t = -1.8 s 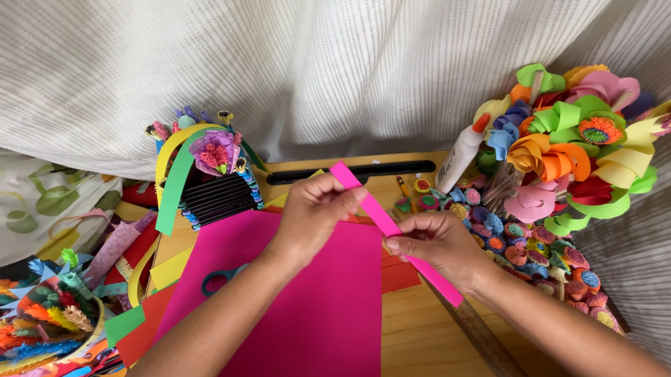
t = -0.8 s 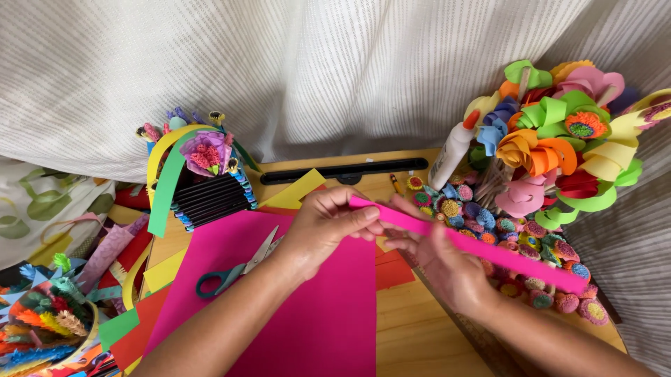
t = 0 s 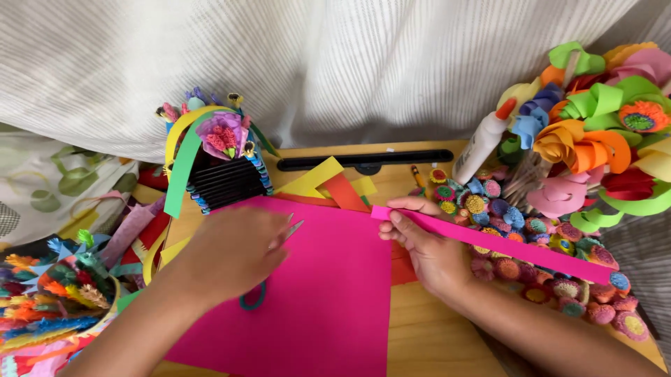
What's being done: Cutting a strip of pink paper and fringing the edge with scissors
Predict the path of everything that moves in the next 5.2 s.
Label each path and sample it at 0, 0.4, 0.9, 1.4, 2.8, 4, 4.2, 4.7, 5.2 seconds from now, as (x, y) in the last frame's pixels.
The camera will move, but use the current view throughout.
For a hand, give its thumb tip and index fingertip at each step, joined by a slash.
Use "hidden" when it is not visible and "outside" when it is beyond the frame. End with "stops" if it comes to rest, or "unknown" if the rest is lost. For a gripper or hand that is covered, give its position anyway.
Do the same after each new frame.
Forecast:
pink paper strip: (491, 243) (506, 244) (529, 243) (550, 231) (521, 226) (528, 231) stops
teal-handled scissors: (259, 285) (262, 258) (328, 239) (393, 229) (393, 244) stops
left hand: (280, 246)/(267, 251) (247, 284)/(234, 274) (320, 282)/(325, 248) (416, 262)/(385, 245) (384, 272)/(388, 250) (384, 275)/(388, 256) (390, 279)/(387, 260) (385, 279)/(389, 261) (384, 282)/(387, 260)
right hand: (395, 216)/(392, 206) (403, 214)/(398, 204) (414, 206)/(411, 197) (422, 198)/(425, 187) (415, 212)/(423, 204) stops

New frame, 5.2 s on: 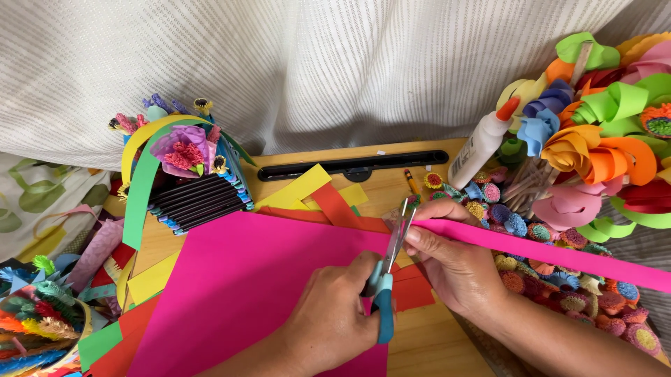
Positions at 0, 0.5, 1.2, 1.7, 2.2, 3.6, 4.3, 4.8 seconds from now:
left hand: (377, 310)/(380, 286) (387, 316)/(391, 277) (372, 314)/(384, 280) (386, 314)/(382, 289) (384, 313)/(381, 288) (369, 311)/(378, 286) (374, 313)/(380, 276) (377, 315)/(376, 286)

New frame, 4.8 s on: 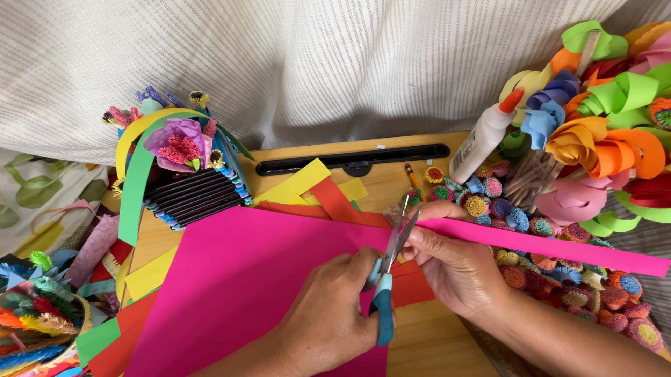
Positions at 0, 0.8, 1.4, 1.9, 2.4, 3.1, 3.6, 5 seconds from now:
teal-handled scissors: (385, 271) (383, 272) (299, 195) (305, 206) (381, 266) (386, 271) stops
left hand: (377, 311)/(375, 283) (370, 309)/(372, 287) (324, 216)/(334, 201) (335, 243)/(350, 209) (390, 306)/(376, 281) (390, 313)/(380, 277) (384, 313)/(374, 289) (392, 316)/(376, 290)
right hand: (411, 235)/(418, 227) (412, 232)/(418, 220) (413, 214)/(415, 205) (411, 216)/(412, 201) (416, 221)/(423, 205) (413, 237)/(421, 220) (411, 236)/(419, 223) (408, 239)/(416, 225)

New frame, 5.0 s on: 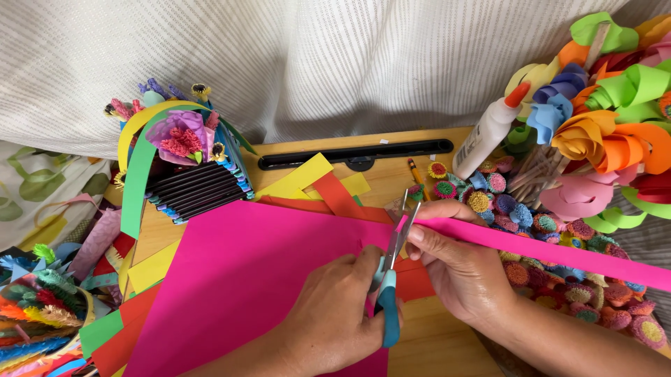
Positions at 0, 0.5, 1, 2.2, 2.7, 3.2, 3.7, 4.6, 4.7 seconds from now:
left hand: (395, 310)/(379, 284) (390, 307)/(377, 285) (386, 305)/(378, 282) (396, 309)/(380, 283) (392, 306)/(377, 282) (380, 305)/(372, 281) (378, 305)/(374, 282) (395, 307)/(378, 284) (392, 306)/(379, 282)

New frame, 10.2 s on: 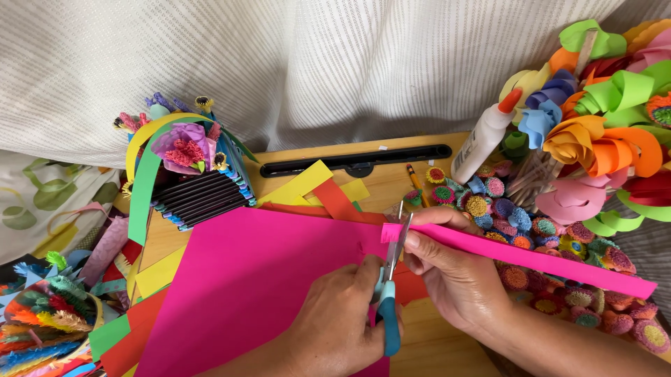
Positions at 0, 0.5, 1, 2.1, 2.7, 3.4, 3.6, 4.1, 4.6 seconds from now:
left hand: (396, 318)/(379, 290) (396, 318)/(381, 290) (396, 324)/(383, 294) (382, 309)/(375, 286) (384, 310)/(374, 287) (394, 318)/(379, 289) (394, 313)/(377, 293) stops

